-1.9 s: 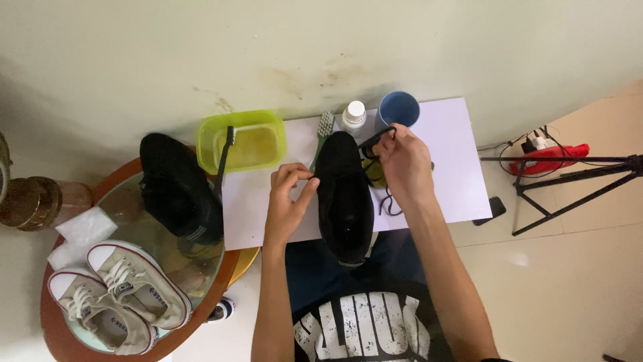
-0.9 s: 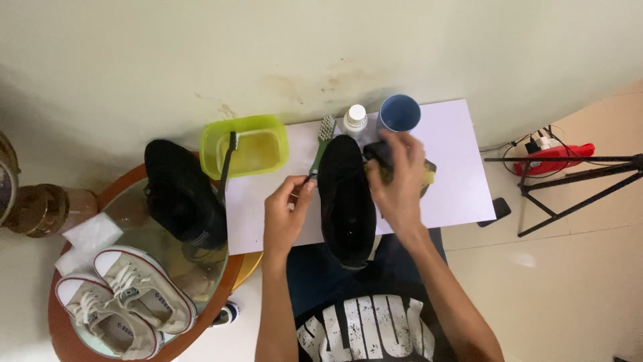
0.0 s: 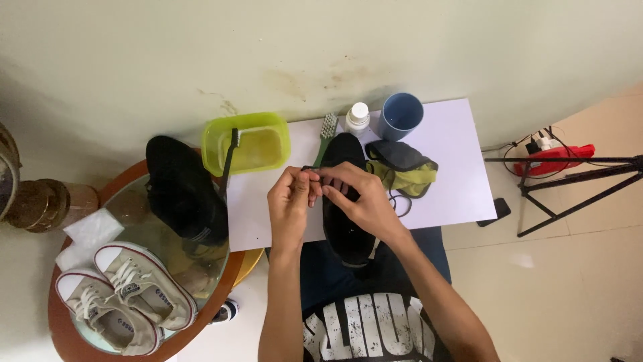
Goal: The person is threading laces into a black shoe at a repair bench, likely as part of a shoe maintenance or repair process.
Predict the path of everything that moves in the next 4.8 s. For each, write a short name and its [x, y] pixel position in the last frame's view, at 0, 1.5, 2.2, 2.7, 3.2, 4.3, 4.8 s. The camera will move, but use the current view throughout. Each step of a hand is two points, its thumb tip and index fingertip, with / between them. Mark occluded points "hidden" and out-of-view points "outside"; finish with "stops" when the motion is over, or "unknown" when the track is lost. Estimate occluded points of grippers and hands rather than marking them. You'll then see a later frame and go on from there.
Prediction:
black shoelace: [320, 178] [294, 148] [286, 140] [281, 143] [287, 141] [326, 178] [331, 181]
left hand: [304, 170]/[318, 180] [287, 141]/[288, 149] [273, 132]/[269, 141] [255, 127]/[253, 139] [260, 125]/[261, 136] [332, 177]/[328, 182] [328, 176]/[325, 181]
right hand: [324, 185]/[315, 176] [297, 146]/[305, 162] [304, 145]/[310, 167] [310, 160]/[322, 180] [314, 155]/[326, 177] [350, 192]/[349, 189] [342, 190]/[339, 184]

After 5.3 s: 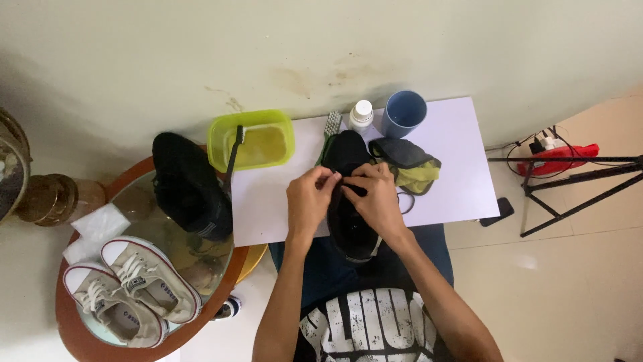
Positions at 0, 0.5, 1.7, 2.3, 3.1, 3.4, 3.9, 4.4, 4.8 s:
black shoelace: [339, 178] [340, 180] [349, 186] [343, 167] [352, 144] [351, 140] [359, 158] [359, 158] [365, 173]
left hand: [339, 174]/[334, 179] [345, 180]/[338, 187] [333, 182]/[335, 178] [335, 170]/[339, 165] [347, 143]/[346, 137] [344, 135]/[343, 127] [339, 182]/[326, 163] [325, 195]/[327, 186] [327, 197]/[331, 192]
right hand: [344, 185]/[342, 180] [343, 187]/[343, 183] [358, 188]/[350, 183] [366, 171]/[360, 173] [362, 185]/[351, 162] [364, 185]/[345, 167] [344, 194]/[341, 185] [355, 188]/[352, 197] [363, 175]/[367, 166]

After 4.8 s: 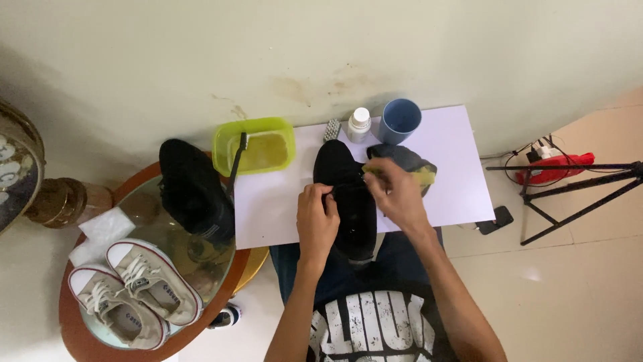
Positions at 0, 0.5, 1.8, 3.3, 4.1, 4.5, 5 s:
black shoelace: [363, 173] [375, 185] [360, 174] [367, 162] [350, 167] [341, 156] [356, 153]
left hand: [327, 197]/[330, 192] [322, 198]/[326, 192] [310, 177]/[317, 168] [341, 182]/[343, 177] [340, 163]/[353, 161] [333, 164]/[330, 152] [360, 191]/[355, 187]
right hand: [362, 176]/[365, 167] [389, 181]/[387, 179] [312, 181]/[303, 191] [368, 156]/[363, 167] [356, 181]/[347, 176] [365, 170]/[363, 170] [365, 179]/[365, 178]

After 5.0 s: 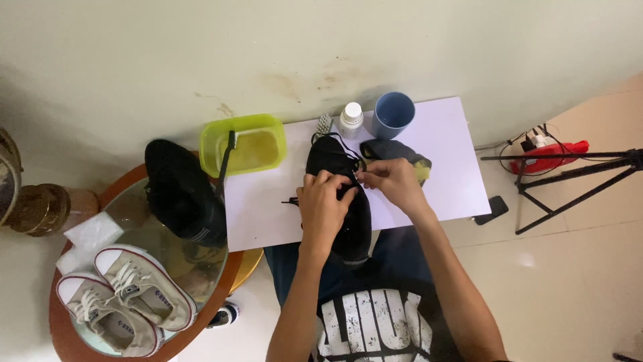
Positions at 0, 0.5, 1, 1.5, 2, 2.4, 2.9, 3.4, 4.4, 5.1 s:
black shoelace: [349, 151] [350, 153] [351, 155] [351, 157] [352, 164] [326, 176] [346, 174] [330, 180] [322, 170] [360, 161]
left hand: [354, 190]/[349, 185] [357, 189]/[349, 185] [358, 188]/[351, 185] [358, 188]/[353, 186] [343, 178]/[344, 178] [292, 178]/[300, 172] [351, 189]/[344, 182] [301, 169]/[311, 177] [305, 169]/[311, 178] [323, 189]/[326, 188]
right hand: [359, 177]/[359, 176] [362, 176]/[362, 179] [359, 178]/[357, 183] [364, 178]/[359, 188] [363, 181]/[359, 176] [360, 179]/[356, 174] [361, 179]/[357, 175] [361, 179]/[355, 173] [342, 174]/[338, 175] [403, 136]/[385, 141]

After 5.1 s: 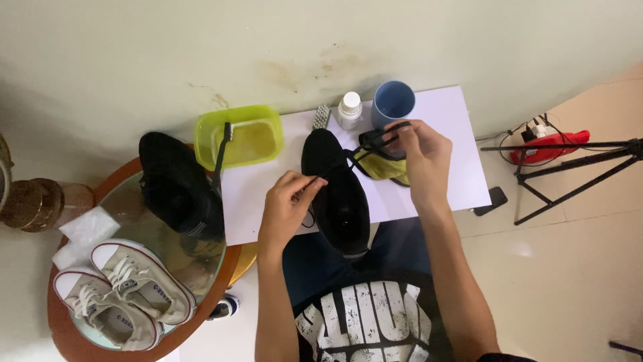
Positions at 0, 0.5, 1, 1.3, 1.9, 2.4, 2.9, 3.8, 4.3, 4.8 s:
black shoelace: [360, 153] [337, 158] [325, 153] [321, 156] [317, 166] [324, 162] [331, 164] [341, 173] [339, 180] [334, 183]
left hand: [322, 182]/[326, 180] [318, 176]/[325, 168] [304, 181]/[308, 172] [306, 185]/[309, 178] [310, 194]/[311, 189] [320, 183]/[320, 181] [325, 185]/[327, 180] [338, 174]/[333, 177] [338, 181]/[333, 182] [330, 190]/[330, 183]
right hand: [404, 127]/[386, 132] [351, 222]/[336, 185] [354, 198]/[355, 195] [348, 202]/[354, 197] [344, 203]/[351, 202] [349, 196]/[351, 197] [354, 206]/[358, 209] [354, 212]/[344, 184] [348, 191]/[340, 185] [343, 187]/[342, 192]

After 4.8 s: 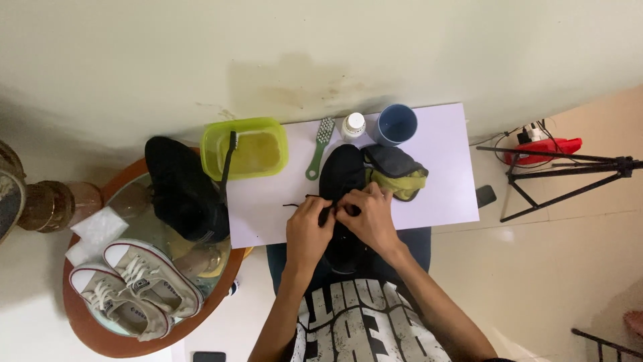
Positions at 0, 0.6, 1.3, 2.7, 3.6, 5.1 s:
black shoelace: [335, 205] [333, 205] [336, 205] [378, 199] [382, 194] [342, 186]
left hand: [331, 212]/[330, 206] [330, 207]/[329, 202] [330, 206]/[329, 200] [328, 204]/[332, 195] [327, 206]/[329, 196] [328, 179]/[340, 181]
right hand: [342, 208]/[341, 212] [340, 203]/[341, 206] [335, 204]/[337, 204] [414, 190]/[416, 204] [415, 165]/[415, 188] [368, 191]/[356, 184]

